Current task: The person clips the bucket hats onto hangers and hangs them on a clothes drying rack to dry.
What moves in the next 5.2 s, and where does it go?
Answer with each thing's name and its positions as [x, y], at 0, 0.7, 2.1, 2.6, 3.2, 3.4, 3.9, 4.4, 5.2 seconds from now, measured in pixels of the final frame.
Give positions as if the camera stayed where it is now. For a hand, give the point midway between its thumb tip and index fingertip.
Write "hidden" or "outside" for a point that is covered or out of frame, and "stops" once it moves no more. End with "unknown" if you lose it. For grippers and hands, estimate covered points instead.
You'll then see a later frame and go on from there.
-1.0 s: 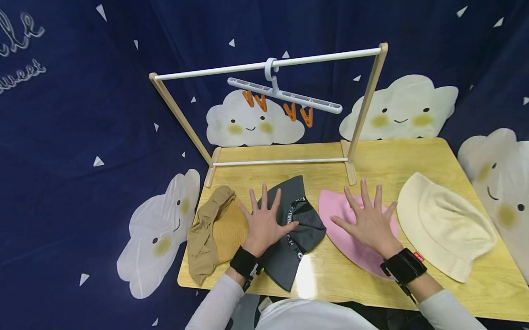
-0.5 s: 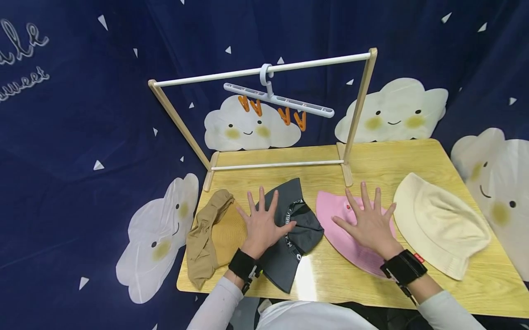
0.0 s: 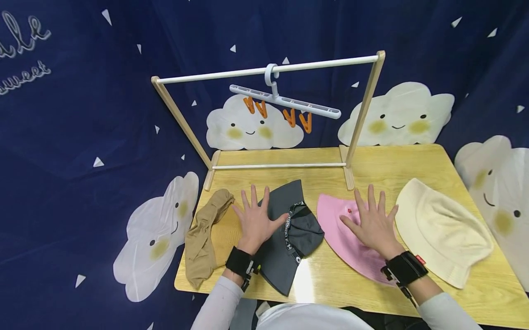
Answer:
wooden drying rack with white rails: [256, 72] [256, 72] [256, 72] [255, 74] [256, 75] [256, 75] [262, 75] [268, 75] [268, 74]
left hand: [279, 201] [241, 177] [202, 142] [197, 133] [194, 134] [195, 135] [199, 135] [203, 134] [203, 135]
right hand: [351, 204] [350, 181] [359, 134] [358, 123] [356, 127] [357, 127] [362, 128] [367, 129] [368, 130]

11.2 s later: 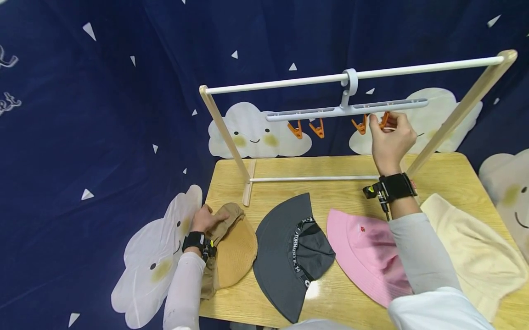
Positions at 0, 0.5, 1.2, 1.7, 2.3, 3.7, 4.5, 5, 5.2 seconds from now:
pale blue hanger with orange clips: [345, 110] [342, 105] [341, 109] [341, 110] [339, 111] [338, 115] stops
tan bucket hat: [229, 247] [229, 250] [228, 254] [228, 253] [227, 253] [258, 219] [282, 210] [321, 205] [329, 206]
left hand: [222, 215] [224, 219] [225, 221] [228, 218] [225, 213] [245, 186] [272, 173] [313, 164] [326, 166]
right hand: [381, 113] [381, 119] [376, 106] [370, 104] [375, 108] [375, 122] [375, 126] stops

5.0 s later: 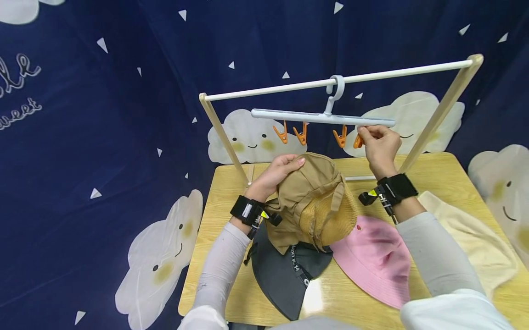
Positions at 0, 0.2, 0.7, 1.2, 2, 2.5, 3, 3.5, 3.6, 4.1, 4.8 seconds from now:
pale blue hanger with orange clips: [326, 118] [326, 118] [326, 119] [327, 119] [330, 119] [334, 117] [341, 115] [351, 114] [352, 113] [353, 108] [348, 113]
tan bucket hat: [314, 201] [323, 200] [330, 193] [338, 189] [344, 180] [357, 176] [365, 174] [343, 162] stops
dark gray bucket hat: [289, 272] [289, 272] [289, 272] [289, 272] [289, 272] [289, 272] [289, 272] [289, 272] [289, 272] [289, 272] [294, 253]
left hand: [307, 163] [319, 165] [331, 162] [340, 157] [351, 146] [360, 140] [363, 135] [348, 146] [342, 152] [315, 178] [286, 204]
right hand: [361, 128] [363, 128] [362, 130] [363, 131] [369, 129] [374, 126] [381, 126] [389, 126] [389, 127] [395, 130] [368, 126]

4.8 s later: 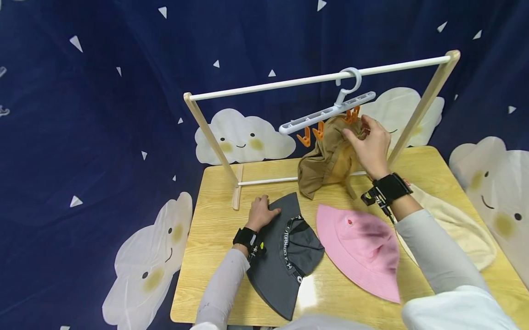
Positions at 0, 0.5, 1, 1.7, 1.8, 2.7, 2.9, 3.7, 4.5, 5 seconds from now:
dark gray bucket hat: [285, 252] [284, 251] [287, 254] [286, 247] [288, 243] [311, 218] [315, 216] [332, 195] [341, 193] [346, 185]
left hand: [277, 203] [276, 211] [277, 217] [275, 207] [275, 204] [286, 187] [290, 184] [306, 164] [315, 160] [325, 161]
right hand: [355, 122] [346, 117] [346, 115] [346, 117] stops

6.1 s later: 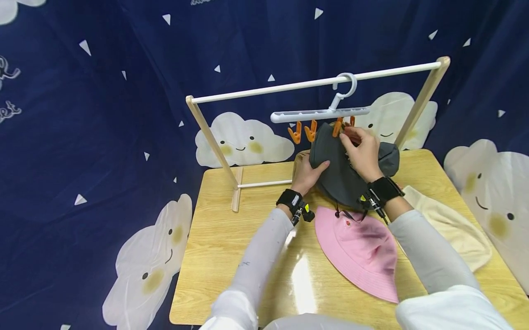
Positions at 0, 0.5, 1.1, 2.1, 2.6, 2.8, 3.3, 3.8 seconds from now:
pink bucket hat: [360, 250] [360, 250] [360, 250] [363, 261] [361, 265] [361, 265] [358, 263] [354, 260]
left hand: [325, 159] [311, 159] [311, 150] [316, 128] [313, 124] [311, 123] stops
right hand: [346, 130] [345, 158] [332, 203] [333, 217] [331, 224] [331, 222] [332, 221] [330, 215]

